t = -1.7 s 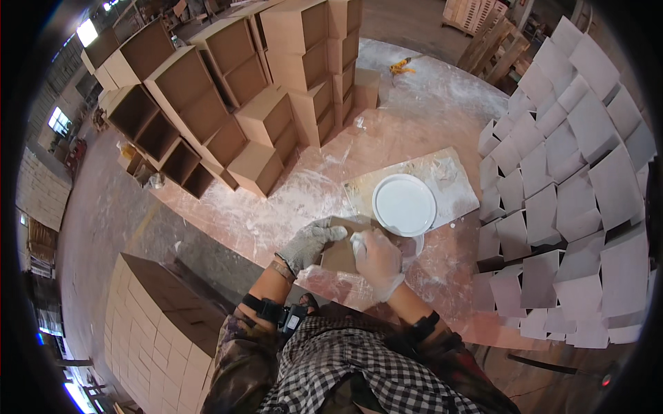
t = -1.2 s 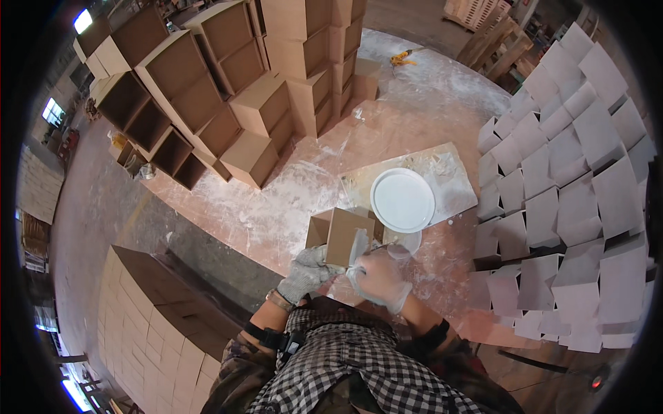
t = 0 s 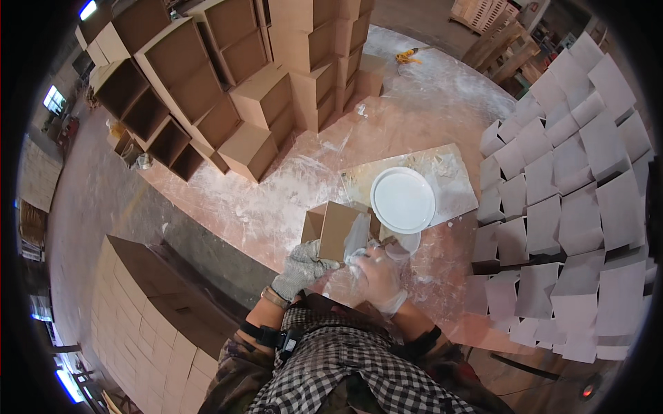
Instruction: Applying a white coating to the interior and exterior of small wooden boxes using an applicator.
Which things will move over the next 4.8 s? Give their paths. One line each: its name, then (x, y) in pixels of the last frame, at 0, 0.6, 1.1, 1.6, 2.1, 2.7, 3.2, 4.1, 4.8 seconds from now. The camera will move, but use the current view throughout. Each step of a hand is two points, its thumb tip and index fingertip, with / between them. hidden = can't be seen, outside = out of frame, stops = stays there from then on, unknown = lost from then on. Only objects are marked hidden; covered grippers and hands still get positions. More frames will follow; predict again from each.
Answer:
white applicator cloth: (356, 261) (366, 213) (334, 252) (327, 236) (345, 203) (322, 244) (340, 253) (314, 244) (327, 196)
right hand: (358, 258)/(357, 252) (360, 223)/(356, 218) (343, 248)/(335, 243) (336, 232)/(327, 227) (345, 210)/(339, 205) (334, 237)/(327, 232) (345, 250)/(339, 246) (327, 234)/(319, 233) (331, 203)/(325, 198)

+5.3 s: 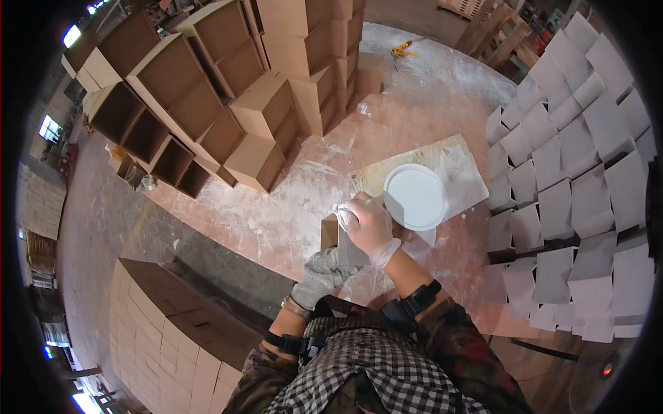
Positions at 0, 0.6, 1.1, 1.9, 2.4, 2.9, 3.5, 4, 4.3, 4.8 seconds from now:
small wooden box: (350, 244) (351, 236) (348, 241) (356, 239) (361, 237) (367, 238) (360, 240) (361, 236) (350, 243) (349, 264)
white applicator cloth: (343, 215) (383, 261) (356, 234) (369, 225) (378, 265) (366, 183) (347, 206) (420, 281) (407, 282) (376, 273)
right hand: (349, 211)/(343, 206) (381, 261)/(375, 258) (358, 235)/(355, 229) (377, 227)/(371, 221) (379, 263)/(376, 260) (365, 187)/(363, 179) (352, 203)/(350, 199) (429, 270)/(418, 269) (416, 265)/(410, 266) (377, 264)/(375, 262)

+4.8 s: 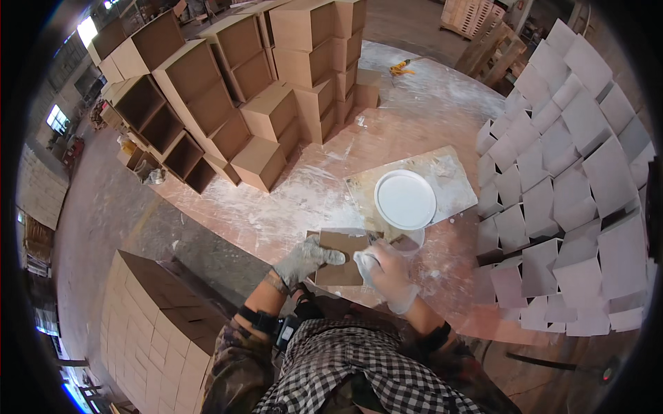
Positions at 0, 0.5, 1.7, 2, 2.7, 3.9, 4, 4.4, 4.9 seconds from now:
white applicator cloth: (366, 265) (362, 247) (367, 227) (361, 243) (344, 266) (343, 221) (345, 228) (343, 222) (334, 231)
left hand: (343, 260)/(347, 249) (347, 285)/(347, 267) (349, 283)/(348, 270) (347, 284)/(346, 272) (345, 283)/(341, 271) (355, 278)/(350, 265) stops
right hand: (368, 257)/(365, 254) (363, 248)/(363, 239) (366, 225)/(367, 227) (361, 240)/(360, 240) (347, 259)/(342, 254) (345, 223)/(339, 217) (345, 225)/(338, 218) (348, 222)/(338, 219) (338, 230)/(328, 226)

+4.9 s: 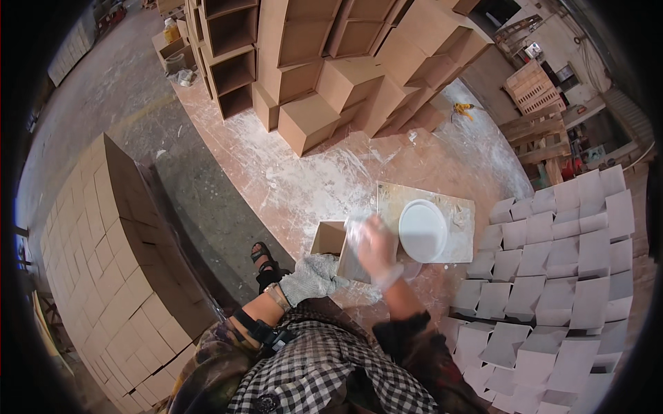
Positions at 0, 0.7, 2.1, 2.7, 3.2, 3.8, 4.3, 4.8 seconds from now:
white applicator cloth: (355, 231) (363, 292) (427, 253) (355, 278) (370, 280) (359, 261) (343, 253) (355, 214)
left hand: (349, 284)/(343, 267) (341, 283)/(340, 270) stops
right hand: (360, 231)/(352, 223) (364, 283)/(359, 277) (437, 237)/(430, 235) (360, 274)/(355, 268) (370, 279)/(365, 273) (370, 255)/(361, 251) (349, 251)/(339, 248) (357, 219)/(348, 213)

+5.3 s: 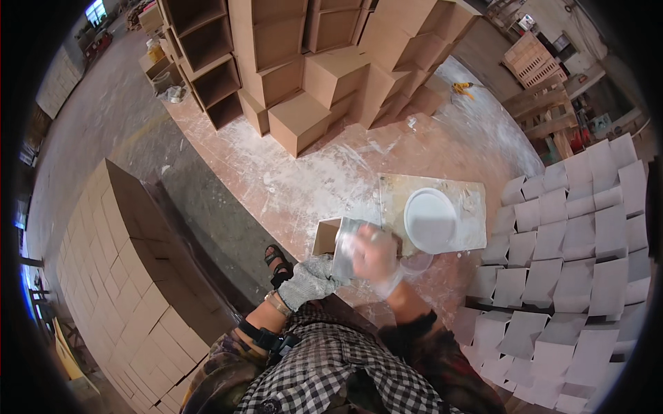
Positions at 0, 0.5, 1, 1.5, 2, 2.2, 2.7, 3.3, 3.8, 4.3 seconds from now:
small wooden box: (344, 243) (351, 249) (350, 245) (349, 243) (353, 242) (349, 252) (351, 253) (347, 241) (333, 215) (342, 224)
white applicator cloth: (347, 246) (379, 221) (349, 273) (344, 269) (327, 261) (350, 190) (354, 187) (406, 223) (376, 286) (416, 250)
left hand: (341, 284)/(346, 271) (346, 283)/(348, 273) (337, 281)/(340, 268) (333, 279)/(340, 273) (332, 266)/(334, 266) (345, 281)/(344, 272) (349, 280)/(350, 272) (338, 279)/(338, 265) (334, 233)/(332, 227) (343, 239)/(342, 233)
right hand: (355, 243)/(346, 237) (384, 212)/(377, 205) (349, 273)/(346, 269) (343, 267)/(341, 263) (332, 255)/(327, 248) (356, 189)/(352, 186) (362, 185)/(359, 175) (415, 210)/(406, 208) (387, 275)/(379, 264) (441, 231)/(432, 220)

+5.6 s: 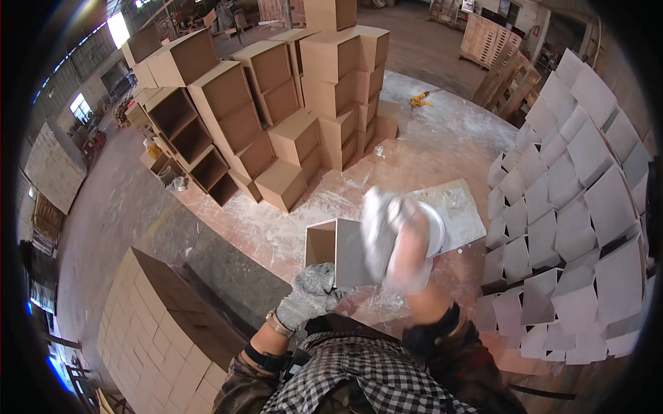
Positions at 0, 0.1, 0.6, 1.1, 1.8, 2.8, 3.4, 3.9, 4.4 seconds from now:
small wooden box: (342, 254) (355, 258) (354, 278) (335, 266) (314, 228) (323, 198) (350, 182) (347, 170) (343, 166)
white applicator cloth: (378, 228) (378, 205) (350, 242) (399, 207) (344, 232) (380, 242) (344, 211) (409, 149) (386, 213)
left hand: (351, 295)/(348, 276) (356, 300)/(356, 283) (350, 312)/(353, 297) (321, 313)/(333, 297) (322, 276)/(318, 256) (292, 182)/(308, 182) (325, 175)/(339, 180) (320, 174)/(337, 171) (302, 162)/(317, 158)
right hand: (392, 208)/(378, 213) (382, 192)/(372, 197) (347, 242)/(342, 237) (410, 179)/(398, 176) (366, 209)/(346, 207) (395, 230)/(385, 224) (354, 203)/(348, 194) (425, 130)/(419, 120) (397, 212)/(393, 197)

